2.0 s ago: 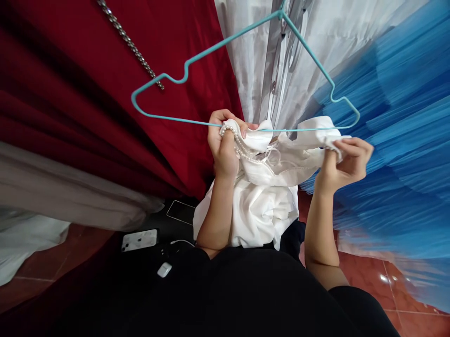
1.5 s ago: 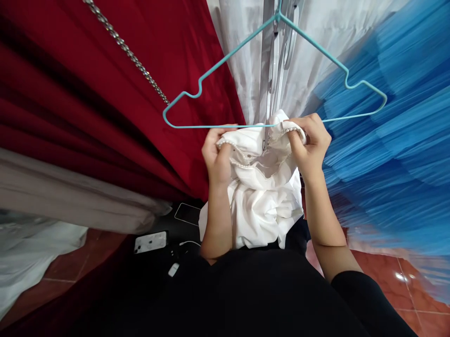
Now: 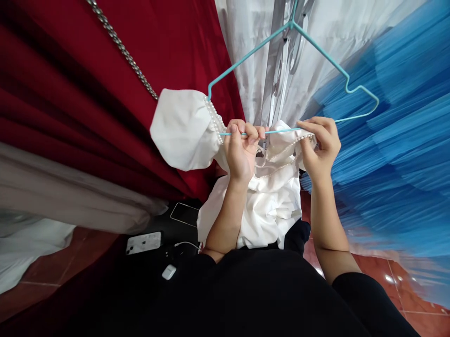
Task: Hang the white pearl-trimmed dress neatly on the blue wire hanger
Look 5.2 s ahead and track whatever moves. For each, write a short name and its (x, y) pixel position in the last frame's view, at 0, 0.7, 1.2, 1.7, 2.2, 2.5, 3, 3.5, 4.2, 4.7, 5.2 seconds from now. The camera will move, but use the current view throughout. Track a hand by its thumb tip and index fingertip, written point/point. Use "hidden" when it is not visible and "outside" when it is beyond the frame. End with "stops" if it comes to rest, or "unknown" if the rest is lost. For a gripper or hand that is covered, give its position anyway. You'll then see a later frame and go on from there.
white pearl-trimmed dress: (262, 185) (264, 179) (263, 180) (256, 185) (255, 181) (255, 179) (259, 184) (260, 182) (263, 186) (261, 190) (260, 189)
light blue wire hanger: (283, 86) (274, 86) (274, 85) (274, 85) (283, 85) (275, 87) (268, 87) (261, 88) (270, 86) (274, 91) (282, 89)
left hand: (233, 118)/(242, 133) (224, 111)/(229, 128) (227, 112)/(231, 129) (244, 137)/(254, 136) (203, 98)/(206, 84) (160, 116)/(162, 109) (232, 131)/(237, 129) (224, 130)/(228, 129) (230, 128)/(230, 128) (234, 132)/(235, 132) (225, 141)/(219, 135)
right hand: (305, 135)/(299, 126) (360, 99)/(354, 92) (327, 99)/(326, 83) (273, 132)/(266, 128) (277, 131)/(273, 132) (271, 130)/(271, 134) (287, 126)/(284, 123) (358, 97)/(357, 93) (286, 155)/(283, 140) (285, 144)/(279, 138) (290, 137)/(286, 133)

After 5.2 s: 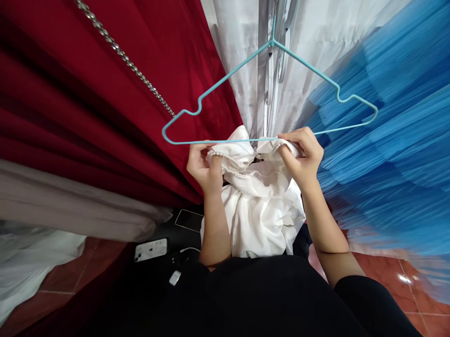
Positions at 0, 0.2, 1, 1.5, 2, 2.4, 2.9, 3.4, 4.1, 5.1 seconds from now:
white pearl-trimmed dress: (257, 195) (255, 195) (253, 196) (255, 193) (257, 196) (264, 205) (263, 206) (272, 202) (260, 207) (258, 206)
light blue wire hanger: (271, 99) (275, 100) (271, 100) (271, 100) (273, 97) (272, 99) (258, 104) (264, 105) (263, 103) (272, 101)
left hand: (221, 150)/(216, 145) (192, 148)/(186, 143) (169, 99)/(169, 79) (243, 155)/(251, 155) (232, 133)/(238, 132) (244, 136)/(249, 141) (238, 136)/(238, 143) (244, 138)/(244, 146) (243, 139)/(245, 145) (215, 127)/(207, 105)
right hand: (283, 143)/(278, 139) (286, 141)/(281, 138) (284, 145)/(277, 141) (284, 144)/(278, 140) (282, 140)/(276, 136) (283, 142)/(277, 139) (316, 151)/(315, 143) (395, 119)/(420, 112) (265, 147)/(263, 135) (272, 144)/(264, 144)

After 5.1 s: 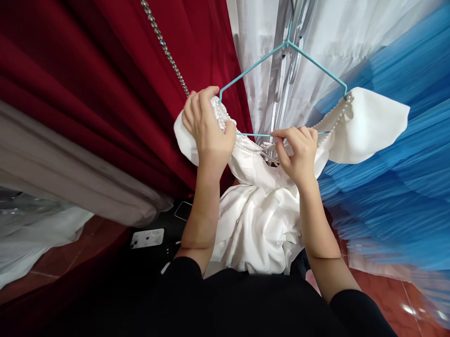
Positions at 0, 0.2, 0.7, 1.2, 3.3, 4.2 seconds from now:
light blue wire hanger: (283, 97) (284, 98) (272, 98) (272, 99) (288, 96) (276, 100)
left hand: (229, 117)/(225, 96) (202, 90)/(214, 89) (237, 143)/(238, 132) (236, 134)/(241, 134) (218, 91)/(204, 65) (235, 123)/(236, 129)
right hand: (279, 138)/(272, 138) (280, 135)/(273, 135) (270, 136)/(263, 135) (327, 121)/(345, 94) (302, 140)/(292, 133) (366, 145)/(376, 136)

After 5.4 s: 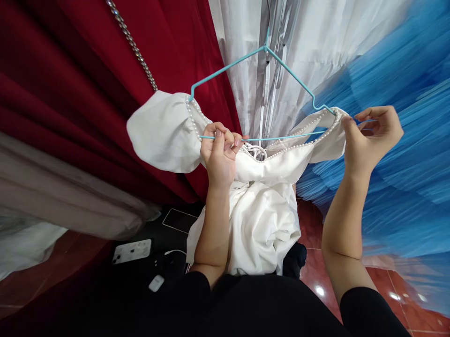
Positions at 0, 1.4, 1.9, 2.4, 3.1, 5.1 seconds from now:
white pearl-trimmed dress: (257, 192) (253, 195) (250, 194) (248, 193) (251, 194) (247, 196)
light blue wire hanger: (257, 101) (260, 100) (267, 98) (268, 98) (261, 97) (265, 96)
left hand: (223, 125)/(224, 132) (224, 123)/(224, 131) (230, 136)/(239, 139) (211, 126)/(205, 101) (223, 142)/(221, 134) unknown
right hand: (349, 120)/(353, 118) (361, 120)/(354, 122) (263, 136)/(254, 136) (266, 136)/(258, 138) (262, 137)/(253, 135) (278, 145)/(265, 134)

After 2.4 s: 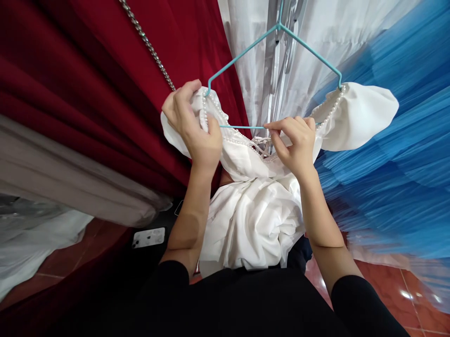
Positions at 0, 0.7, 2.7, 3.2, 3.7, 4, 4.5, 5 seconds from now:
white pearl-trimmed dress: (255, 187) (257, 189) (253, 191) (247, 191) (253, 192) (258, 192) (263, 183) (259, 185)
light blue wire hanger: (276, 86) (269, 85) (273, 84) (276, 84) (279, 82) (279, 82) (267, 85) (267, 85)
left hand: (216, 119)/(209, 92) (229, 135)/(227, 127) unknown
right hand: (273, 129)/(265, 131) (269, 129)/(260, 128) (286, 138)/(272, 126) (292, 136)/(274, 126) (287, 134)/(274, 126) (294, 138)/(293, 122) (391, 100)/(417, 89) (319, 106)/(314, 99)

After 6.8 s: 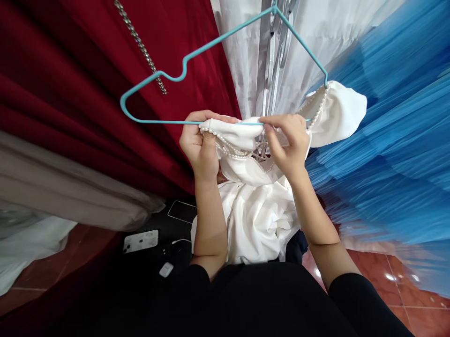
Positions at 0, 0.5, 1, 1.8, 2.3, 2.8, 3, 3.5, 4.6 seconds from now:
light blue wire hanger: (259, 77) (253, 80) (248, 77) (270, 80) (278, 77) stops
left hand: (209, 120)/(216, 115) (212, 121)/(217, 120) (213, 110)/(219, 113) (223, 122)/(223, 122) (161, 138)/(148, 130) (193, 60)/(189, 48) (174, 58)/(171, 41) (202, 103)/(201, 105) (245, 122)/(253, 119)
right hand: (272, 125)/(262, 122) (350, 80)/(348, 79) (314, 143)/(310, 140) (282, 129)/(279, 127) (282, 122)/(284, 122) stops

